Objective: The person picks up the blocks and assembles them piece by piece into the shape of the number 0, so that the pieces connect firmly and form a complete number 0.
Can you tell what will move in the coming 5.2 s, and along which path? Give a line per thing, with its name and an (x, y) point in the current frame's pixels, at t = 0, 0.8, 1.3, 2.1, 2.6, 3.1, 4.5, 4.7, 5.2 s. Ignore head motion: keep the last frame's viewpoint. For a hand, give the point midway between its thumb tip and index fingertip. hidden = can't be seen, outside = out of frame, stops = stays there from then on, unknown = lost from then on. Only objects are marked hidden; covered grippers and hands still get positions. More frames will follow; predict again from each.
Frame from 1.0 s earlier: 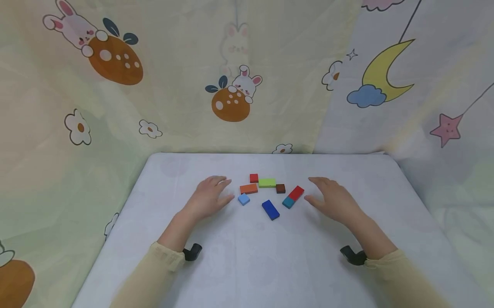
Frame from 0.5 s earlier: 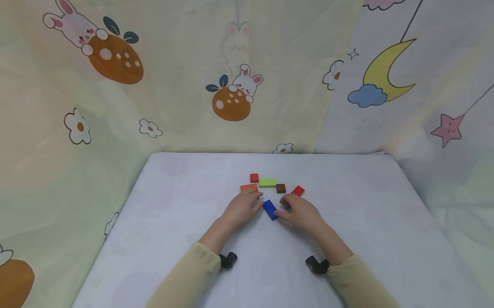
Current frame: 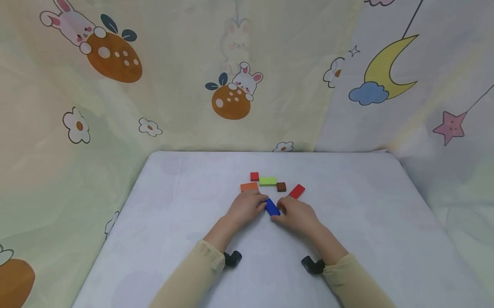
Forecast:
dark blue rectangular block: (272, 208) (269, 212) (268, 220) (268, 225) stops
teal square block: (289, 200) (289, 200) (289, 200) (289, 200) (288, 201) (288, 202) (283, 215) stops
left hand: (269, 202) (266, 210) (263, 223) stops
right hand: (277, 217) (276, 216) (276, 223) (279, 222) (293, 204) (291, 204) (284, 216) (289, 209) (303, 192)

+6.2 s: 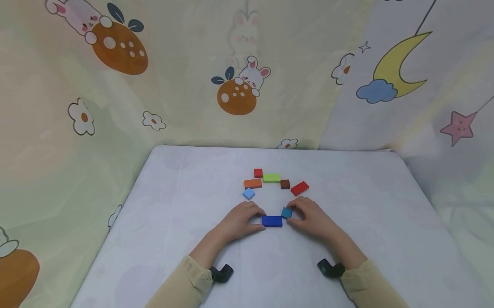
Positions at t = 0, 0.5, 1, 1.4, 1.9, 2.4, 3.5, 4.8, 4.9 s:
light blue square block: (249, 194) (249, 194) (249, 194) (248, 195) (250, 200) (253, 210) (255, 214) stops
left hand: (267, 223) (260, 208) (251, 194) (250, 195) (251, 202) (255, 213) (258, 217) stops
right hand: (288, 215) (288, 216) (288, 216) (288, 215) (288, 215) (288, 216) (288, 216) (304, 191) (304, 191)

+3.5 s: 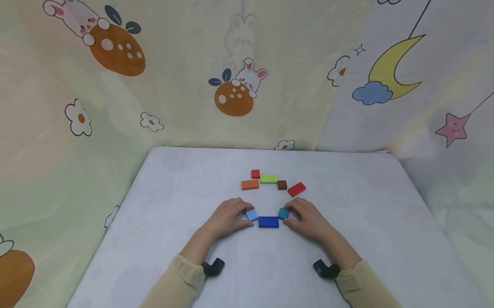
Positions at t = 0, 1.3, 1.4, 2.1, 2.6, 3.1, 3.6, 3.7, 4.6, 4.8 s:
red rectangular block: (296, 189) (296, 189) (296, 189) (295, 188) (285, 198) stops
right hand: (285, 216) (301, 192) (301, 192) (297, 190) (287, 199) (286, 201) (286, 201) (286, 200) (285, 186) (282, 184)

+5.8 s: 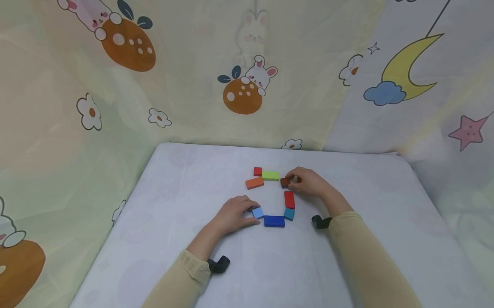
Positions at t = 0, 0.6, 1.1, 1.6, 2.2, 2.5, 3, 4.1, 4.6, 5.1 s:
left hand: (262, 216) (262, 216) (262, 216) (262, 216) (262, 216) (262, 216) (262, 215) (253, 184) stops
right hand: (289, 184) (289, 186) (289, 186) (293, 186) (294, 201) (293, 204) stops

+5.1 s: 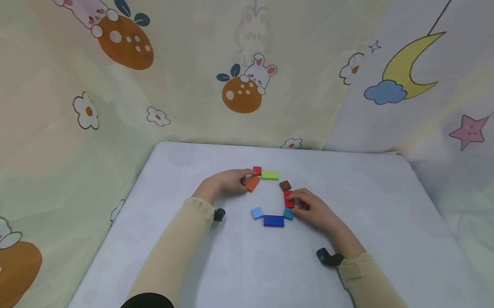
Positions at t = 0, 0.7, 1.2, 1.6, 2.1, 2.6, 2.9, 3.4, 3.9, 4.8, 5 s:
orange rectangular block: (252, 183) (252, 189) (254, 195) stops
left hand: (254, 183) (253, 188) (256, 196) (257, 199) (254, 195) (256, 203) (257, 204) (252, 184) (254, 169) (255, 173) (256, 178)

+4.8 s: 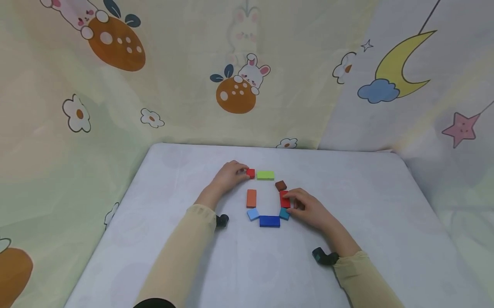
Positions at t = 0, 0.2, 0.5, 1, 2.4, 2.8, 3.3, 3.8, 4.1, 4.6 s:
red square block: (251, 174) (252, 179) (253, 184) stops
left hand: (250, 174) (251, 179) (253, 183) (255, 185) (256, 195) (257, 198) stops
right hand: (287, 205) (287, 205) (287, 205) (287, 205) (288, 204) (288, 205) (288, 205) (288, 205) (290, 199) (285, 174)

